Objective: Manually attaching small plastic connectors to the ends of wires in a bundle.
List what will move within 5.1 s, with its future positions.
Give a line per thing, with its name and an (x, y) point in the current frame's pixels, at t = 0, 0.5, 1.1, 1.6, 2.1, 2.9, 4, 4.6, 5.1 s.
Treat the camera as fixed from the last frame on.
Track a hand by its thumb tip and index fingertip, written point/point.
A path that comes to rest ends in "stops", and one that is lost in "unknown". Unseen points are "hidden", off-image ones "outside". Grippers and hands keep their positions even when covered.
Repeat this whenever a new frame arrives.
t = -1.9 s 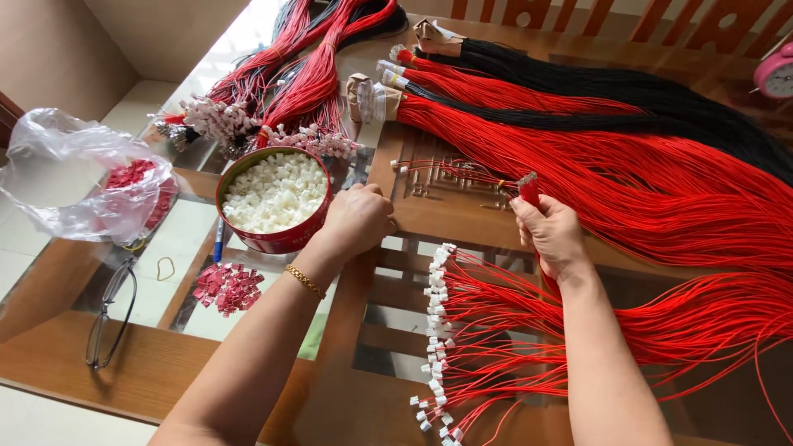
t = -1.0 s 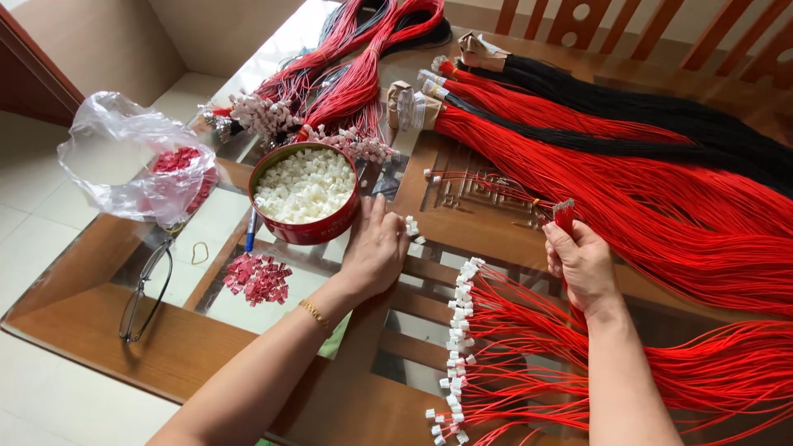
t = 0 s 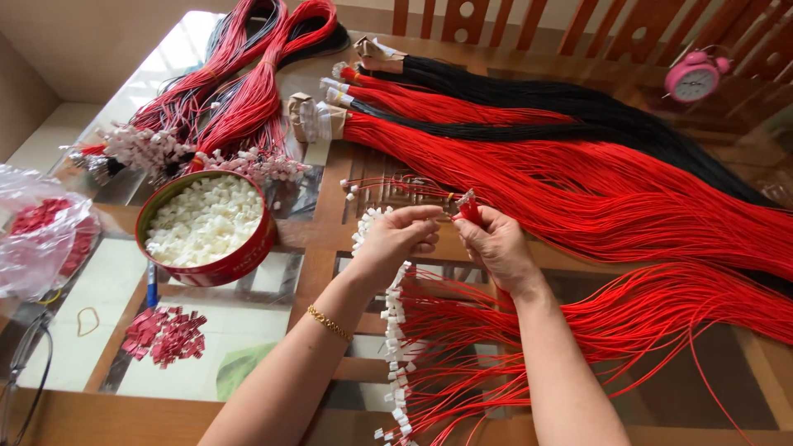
small bundle of red wires with metal terminals: (470, 212) (462, 218) (466, 210) (462, 213) (464, 212) (465, 210) (447, 220) (468, 211) (468, 207)
left hand: (432, 223)/(437, 208) (435, 219)/(437, 217) (423, 219)/(430, 210) (422, 216)/(427, 209) (425, 217)/(432, 208) (434, 222)/(437, 214) (388, 231)/(391, 221) (422, 217)/(423, 208) (420, 210)/(427, 202)
right hand: (453, 222)/(457, 221) (446, 226)/(450, 230) (448, 223)/(454, 229) (444, 224)/(451, 233) (444, 229)/(451, 236) (452, 215)/(453, 226) (438, 230)/(441, 230) (451, 222)/(454, 227) (451, 219)/(454, 224)

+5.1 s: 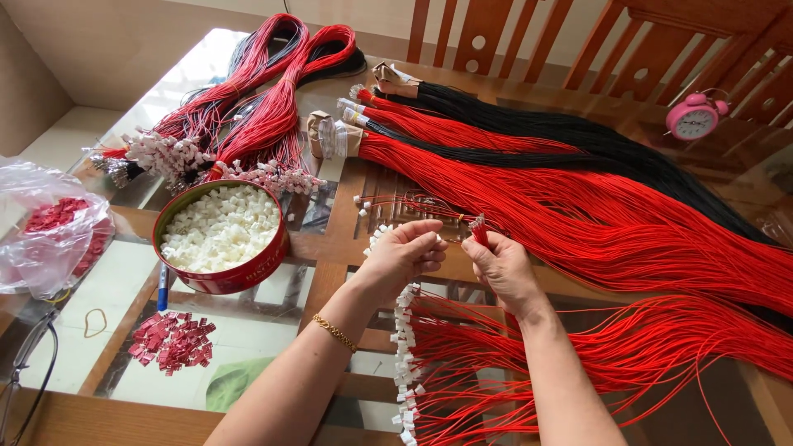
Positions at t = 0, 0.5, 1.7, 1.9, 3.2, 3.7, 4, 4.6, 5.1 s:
left hand: (432, 233)/(439, 226) (440, 234)/(446, 229) (438, 240)/(439, 235) (444, 239)/(444, 235) (410, 262)/(405, 257) (444, 251)/(446, 245) (442, 249)/(445, 245) (439, 239)/(444, 229) (440, 245)/(450, 230)

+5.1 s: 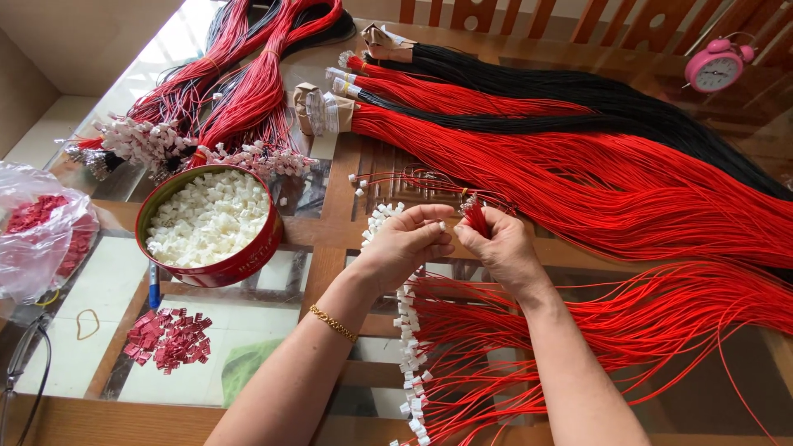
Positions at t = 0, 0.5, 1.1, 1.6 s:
small bundle of red wires with metal terminals: (476, 218) (473, 218) (467, 220) (490, 199)
left hand: (440, 227)/(450, 211) (431, 219)/(444, 212) (436, 223)/(443, 218) (430, 238)/(428, 243)
right hand: (454, 232)/(459, 230) (453, 235)/(458, 233) (452, 237)/(455, 237) (478, 211)/(470, 212)

